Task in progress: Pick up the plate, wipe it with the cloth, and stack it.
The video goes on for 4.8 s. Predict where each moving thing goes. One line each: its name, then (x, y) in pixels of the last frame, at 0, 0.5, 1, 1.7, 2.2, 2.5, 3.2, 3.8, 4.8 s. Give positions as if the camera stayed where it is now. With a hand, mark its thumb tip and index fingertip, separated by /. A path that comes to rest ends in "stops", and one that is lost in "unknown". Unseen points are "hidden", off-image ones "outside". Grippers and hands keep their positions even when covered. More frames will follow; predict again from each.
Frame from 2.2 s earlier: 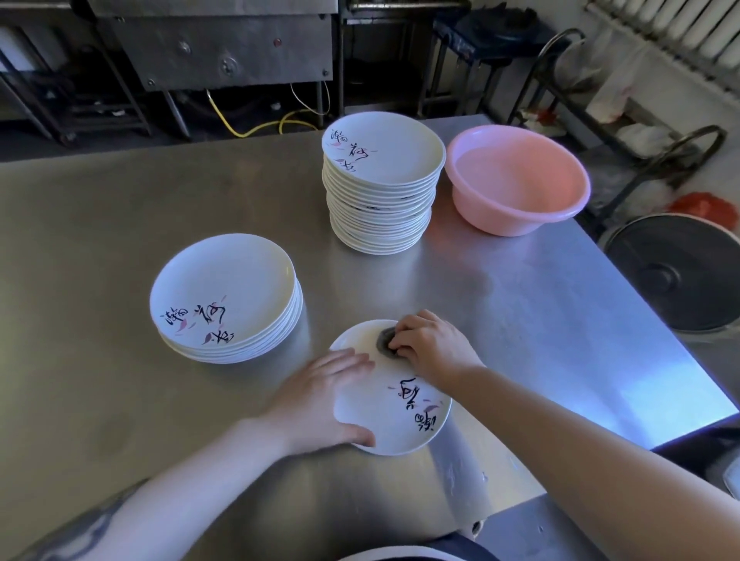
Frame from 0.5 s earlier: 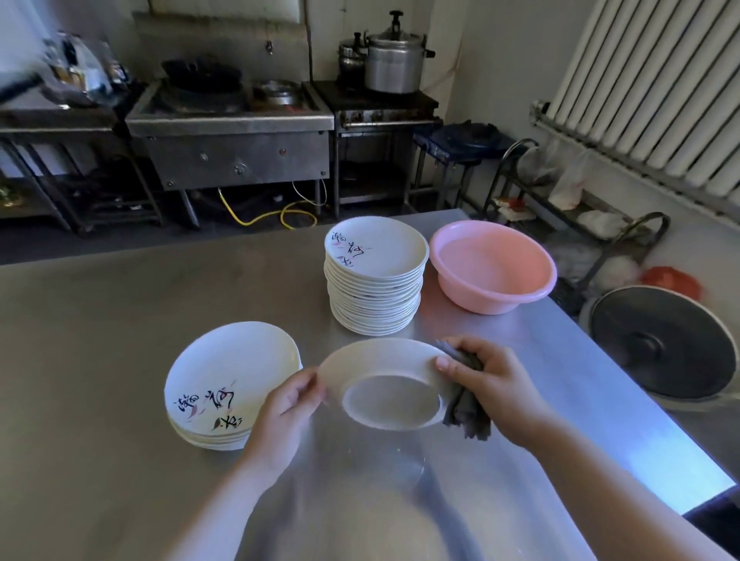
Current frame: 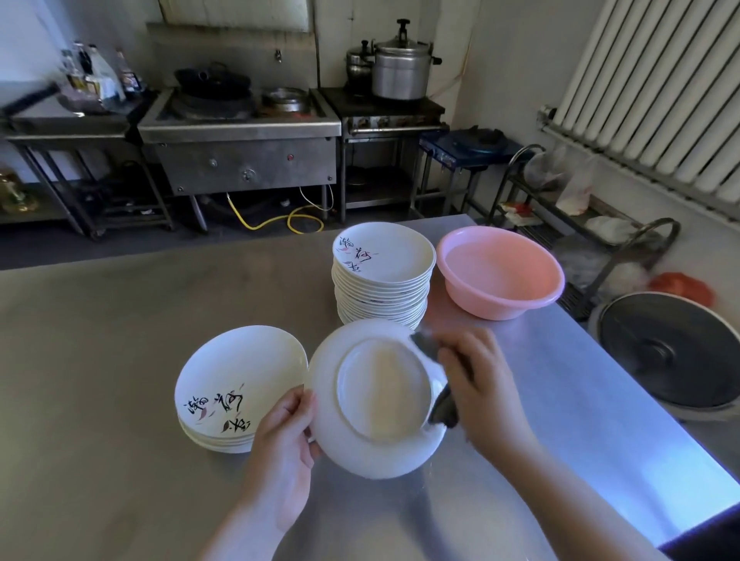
gray cloth: (443, 387) (375, 415) (450, 347) (370, 390) (444, 378) (382, 397) (423, 326) (409, 344) (372, 387)
white plate with calligraphy: (377, 399) (375, 378) (376, 384) (382, 402) (369, 358) (363, 329) (385, 381) (342, 361) (243, 374)
left hand: (316, 394)/(327, 395) (310, 381)/(321, 380) (327, 379)/(331, 381) (349, 388)/(361, 389) (305, 363)/(313, 359) (318, 353)/(330, 354) (345, 371)/(349, 381) (294, 358)/(297, 357) (239, 421)/(260, 422)
right hand: (445, 345)/(426, 349) (388, 421)/(371, 416) (437, 330)/(433, 320) (373, 369)/(356, 355) (438, 360)/(437, 345) (368, 391)/(369, 374) (413, 319)/(404, 304) (401, 333)/(391, 318) (361, 370)/(349, 359)

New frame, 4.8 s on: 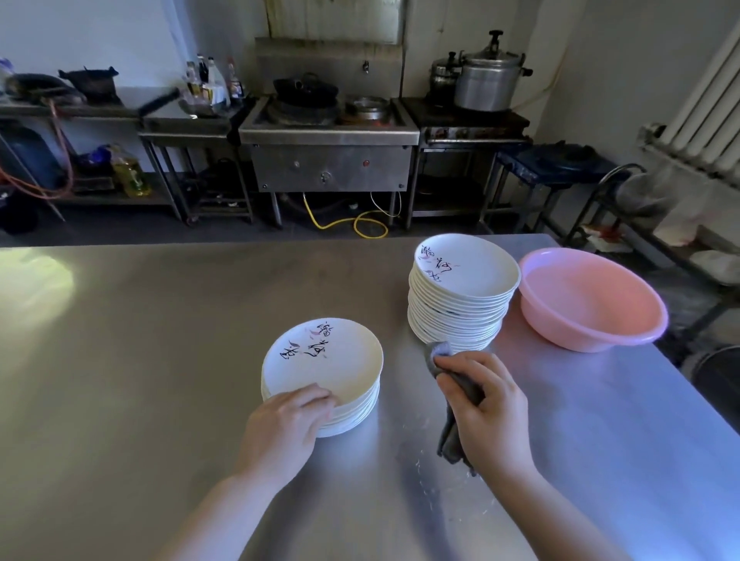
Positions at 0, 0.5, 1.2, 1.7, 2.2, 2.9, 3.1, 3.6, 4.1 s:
gray cloth: (453, 399) (467, 406) (578, 369) (567, 360) (589, 374) (593, 465) (584, 469) (546, 479) (502, 502)
white plate with calligraphy: (466, 266) (466, 266) (474, 262) (471, 255) (506, 299) (477, 453) (469, 450) (468, 448) (471, 511)
left hand: (319, 408)/(336, 413) (355, 386)/(362, 376) (467, 299)/(470, 293) (446, 279)/(457, 279) (474, 307)/(482, 312) (456, 497)/(460, 497) (449, 508)/(455, 504) (434, 467)/(413, 414) (456, 556)/(417, 447)
right hand: (442, 380)/(434, 368) (457, 387)/(451, 373) (560, 355)/(569, 339) (550, 347)/(556, 332) (574, 361)/(577, 345) (583, 439)/(578, 424) (576, 448)/(570, 432) (534, 463)/(528, 448) (497, 507)/(483, 491)

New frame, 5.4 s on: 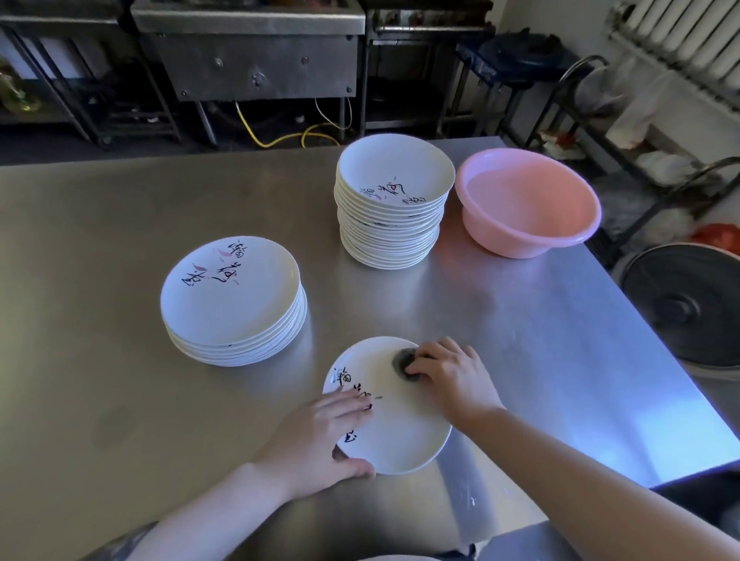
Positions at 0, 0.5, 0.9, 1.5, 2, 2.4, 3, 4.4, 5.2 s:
gray cloth: (405, 363) (415, 376) (405, 375) (410, 394) (394, 416) (394, 421) (451, 355) (415, 269) (368, 326)
white plate with calligraphy: (386, 405) (389, 399) (385, 396) (385, 385) (387, 382) (387, 383) (386, 343) (384, 313) (368, 320)
left hand: (379, 481)/(378, 424) (376, 461)/(387, 396) (364, 455)/(383, 382) (362, 437)/(371, 372) (367, 434)/(370, 375) (365, 430)/(365, 395) (338, 341)/(350, 338) (329, 313)/(343, 311) (338, 299)/(349, 308)
right hand: (428, 394)/(409, 380) (425, 389)/(419, 392) (425, 389)/(412, 388) (429, 399)/(420, 401) (408, 419)/(403, 426) (391, 458)/(397, 434) (429, 338)/(426, 338) (426, 285)/(410, 267) (366, 281)/(350, 269)

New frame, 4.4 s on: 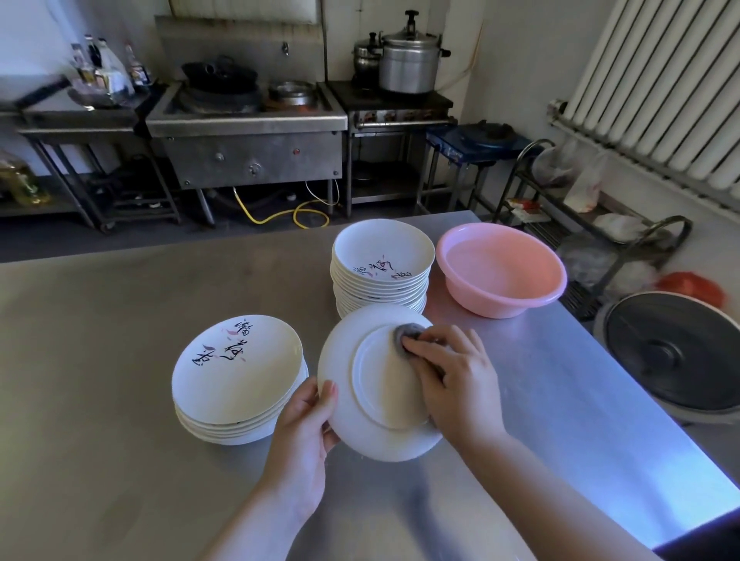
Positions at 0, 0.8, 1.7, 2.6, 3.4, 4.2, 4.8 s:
gray cloth: (408, 339) (370, 396) (416, 372) (375, 360) (335, 294) (399, 379) (370, 388)
white plate with calligraphy: (384, 382) (372, 390) (352, 317) (358, 276) (376, 366) (345, 376) (323, 358)
left hand: (334, 385)/(346, 382) (344, 374)/(353, 380) (304, 330)/(311, 320) (303, 302)/(297, 288) (336, 341)/(332, 326) (337, 364)/(344, 347) (280, 376)/(258, 361)
right hand: (419, 353)/(404, 338) (367, 355)/(352, 345) (413, 350)/(415, 329) (369, 347)/(363, 337) (346, 308)/(329, 303) (369, 362)/(367, 356) (363, 372)/(361, 370)

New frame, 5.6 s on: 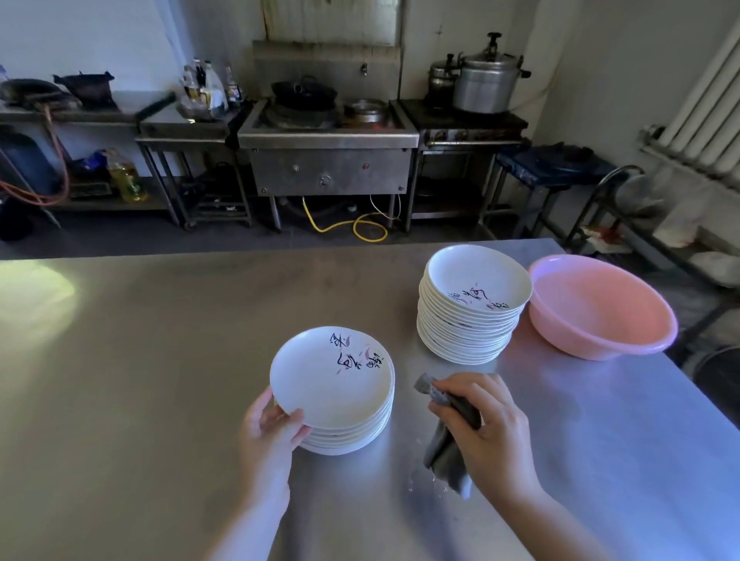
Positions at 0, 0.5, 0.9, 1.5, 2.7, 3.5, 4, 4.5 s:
gray cloth: (447, 430) (516, 403) (591, 371) (589, 361) (550, 499) (513, 498) (468, 446) (505, 458)
white plate with calligraphy: (478, 278) (478, 278) (486, 278) (480, 275) (505, 511) (507, 509) (510, 510) (517, 516)
left hand: (303, 417)/(283, 383) (374, 383)/(367, 354) (470, 293)/(444, 283) (453, 291)/(440, 284) (478, 534)/(460, 488) outside/(435, 467) outside/(475, 486) outside/(507, 514)
right hand: (436, 403)/(435, 392) (502, 380)/(503, 362) (572, 348)/(571, 332) (573, 347)/(570, 330) (535, 481)/(531, 450) (525, 502)/(505, 498) (497, 468)/(477, 460) (536, 493)/(515, 475)

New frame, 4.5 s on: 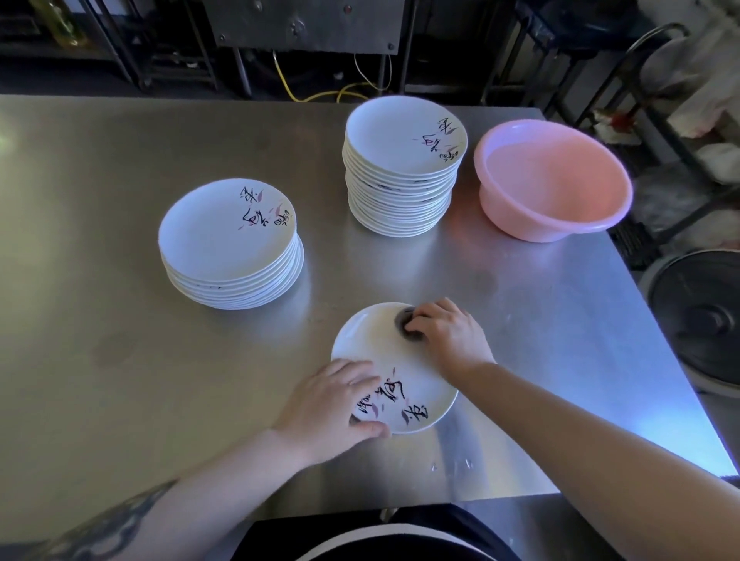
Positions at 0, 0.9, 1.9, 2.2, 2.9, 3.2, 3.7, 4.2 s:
gray cloth: (407, 323) (413, 331) (419, 341) (471, 325) (495, 276) (439, 279) (423, 274) (375, 307)
white plate with calligraphy: (394, 368) (393, 363) (394, 333) (389, 322) (384, 308) (387, 310) (384, 287) (381, 314)
left hand: (394, 425)/(388, 366) (370, 416)/(383, 345) (366, 359)/(382, 352) (353, 310)/(360, 300) (321, 296)/(325, 284) (321, 294)/(337, 279) (322, 274)/(335, 264) (347, 285)/(362, 271)
right hand: (430, 354)/(412, 337) (427, 345)/(420, 342) (431, 345)/(429, 342) (438, 308)/(437, 304) (488, 239)/(483, 229) (428, 275)/(425, 253) (427, 282)/(411, 273) (369, 269)/(350, 257)

